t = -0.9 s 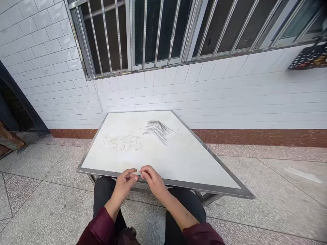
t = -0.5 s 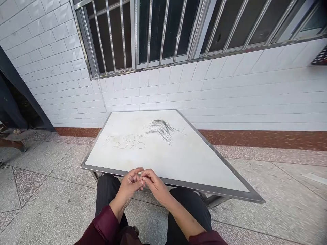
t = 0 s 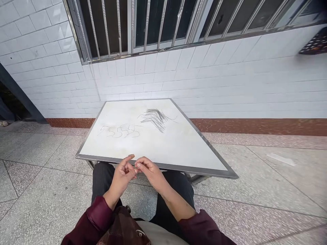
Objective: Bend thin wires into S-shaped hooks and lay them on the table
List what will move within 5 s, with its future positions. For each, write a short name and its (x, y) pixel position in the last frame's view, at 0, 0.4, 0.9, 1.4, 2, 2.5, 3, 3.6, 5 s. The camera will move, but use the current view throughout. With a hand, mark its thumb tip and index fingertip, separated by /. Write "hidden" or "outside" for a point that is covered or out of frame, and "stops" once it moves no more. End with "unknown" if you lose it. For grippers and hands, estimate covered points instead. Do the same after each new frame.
thin metal wire: (135, 168) (133, 167) (133, 167) (134, 167) (125, 157) (127, 156) (132, 163) (132, 167) (134, 171)
left hand: (138, 169)/(134, 155) (134, 168)/(133, 156) (134, 168)/(131, 156) (133, 167)/(131, 156) (124, 157)/(121, 149) (126, 155)/(124, 149) (133, 163)/(130, 154) (133, 165)/(133, 154) (137, 169)/(132, 155)
right hand: (137, 163)/(136, 165) (136, 163)/(135, 165) (135, 164)/(133, 165) (137, 164)/(134, 165) (147, 158)/(144, 160) (129, 174)/(128, 172) (136, 164)/(132, 162) (136, 165)/(133, 168) (139, 167)/(135, 169)

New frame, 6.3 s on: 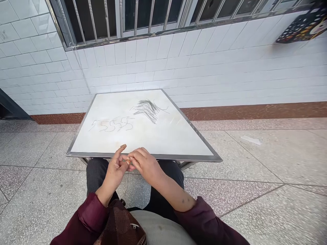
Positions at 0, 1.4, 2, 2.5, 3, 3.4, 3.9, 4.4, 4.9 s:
thin metal wire: (128, 163) (128, 154) (121, 152) (122, 153) (122, 159) (122, 154) (123, 157) (120, 154) (120, 152)
left hand: (132, 160)/(126, 146) (131, 154)/(128, 144) (123, 150)/(118, 141) (125, 152)/(120, 143) (124, 153)/(119, 144) (124, 154)/(119, 145) (125, 155)/(119, 145) (121, 153)/(120, 148) (117, 152)/(120, 150)
right hand: (132, 157)/(128, 159) (139, 150)/(135, 148) (127, 167)/(125, 164) (128, 165)/(126, 166) (125, 168)/(125, 169) (126, 167)/(124, 170) (128, 166)/(125, 167) (125, 168)/(123, 172) (126, 169)/(124, 168)

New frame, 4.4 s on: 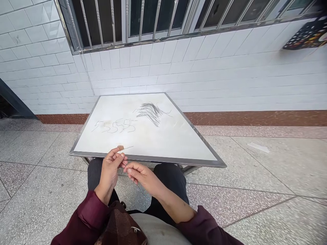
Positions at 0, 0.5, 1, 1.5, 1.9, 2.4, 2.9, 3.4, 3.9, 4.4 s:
thin metal wire: (123, 154) (122, 153) (124, 158) (129, 164) (130, 164) (132, 160) (132, 160) (132, 160) (133, 159) (133, 158)
left hand: (124, 153)/(123, 148) (120, 152)/(123, 151) (124, 153)/(125, 152) (129, 157)/(129, 150) (131, 159)/(130, 149) (132, 162)/(129, 150) (135, 164)/(127, 148) (132, 162)/(123, 147) stops
right hand: (127, 168)/(125, 172) (128, 169)/(126, 168) (129, 171)/(125, 173) (136, 170)/(132, 174) (138, 172)/(131, 174) (135, 168)/(135, 170) (139, 165)/(138, 163) (147, 155)/(146, 146) (140, 159)/(136, 157) (141, 159)/(136, 158)

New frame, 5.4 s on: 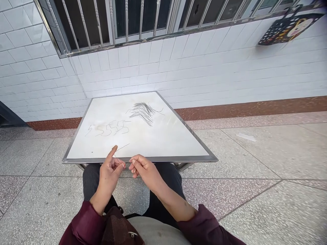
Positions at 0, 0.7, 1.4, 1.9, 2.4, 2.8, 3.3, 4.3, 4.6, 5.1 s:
thin metal wire: (124, 159) (120, 156) (119, 155) (122, 158) (123, 161) (124, 159) (130, 158) (135, 151) stops
left hand: (125, 163)/(116, 147) (121, 159)/(113, 146) (122, 161)/(115, 147) (127, 164)/(116, 148) (126, 163)/(119, 152) (125, 165)/(119, 152) (122, 163)/(122, 156) (125, 169)/(124, 160) (131, 173)/(130, 160) (131, 174)/(129, 160)
right hand: (131, 160)/(129, 163) (131, 160)/(127, 161) (130, 161)/(127, 162) (127, 162)/(121, 162) (125, 168)/(122, 164) (123, 174)/(120, 165) (129, 160)/(129, 161) (132, 153)/(132, 157) (132, 155)/(132, 159) (134, 154)/(135, 158)

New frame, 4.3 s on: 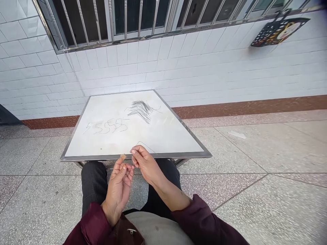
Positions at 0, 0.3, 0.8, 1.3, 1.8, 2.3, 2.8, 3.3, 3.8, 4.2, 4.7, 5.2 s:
thin metal wire: (135, 148) (135, 147) (137, 147) (134, 149) (123, 170) (123, 168) (124, 166) (126, 168) (126, 170) (126, 170) (126, 167) (127, 166)
left hand: (125, 165)/(124, 157) (131, 169)/(129, 156) (131, 170)/(129, 156) (130, 171)/(129, 157) (121, 164)/(116, 153) (119, 163)/(113, 154) (124, 165)/(119, 155) (127, 167)/(122, 154) (129, 168)/(124, 155) (129, 170)/(126, 156) (131, 168)/(125, 154) (129, 168)/(124, 155)
right hand: (132, 149)/(132, 153) (132, 151)/(132, 155) (134, 150)/(135, 154) (132, 153)/(132, 157) (121, 177)/(127, 173) (131, 170)/(124, 167) (131, 162)/(126, 163) (130, 165)/(128, 169) (130, 165)/(128, 170) (130, 166)/(127, 170) (129, 163)/(125, 166) (130, 165)/(125, 165)

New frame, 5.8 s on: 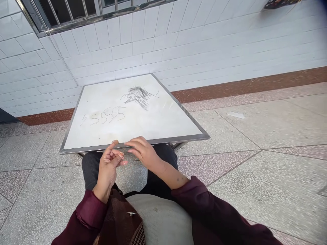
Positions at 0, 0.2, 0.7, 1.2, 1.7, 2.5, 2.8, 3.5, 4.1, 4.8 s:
left hand: (123, 154)/(118, 142) (114, 149)/(109, 139) (116, 150)/(111, 140) (119, 150)/(113, 140) (123, 152)/(119, 141) (122, 153)/(119, 142) (123, 153)/(119, 142) (123, 153)/(119, 142) (123, 153)/(119, 142) (118, 152)/(113, 140)
right hand: (130, 148)/(126, 146) (131, 149)/(127, 153) (122, 160)/(121, 163) (124, 158)/(123, 163) (127, 160)/(125, 163) (127, 160)/(123, 164) (128, 160)/(123, 164) (129, 160)/(125, 165) (130, 160)/(125, 165) (127, 157)/(123, 157)

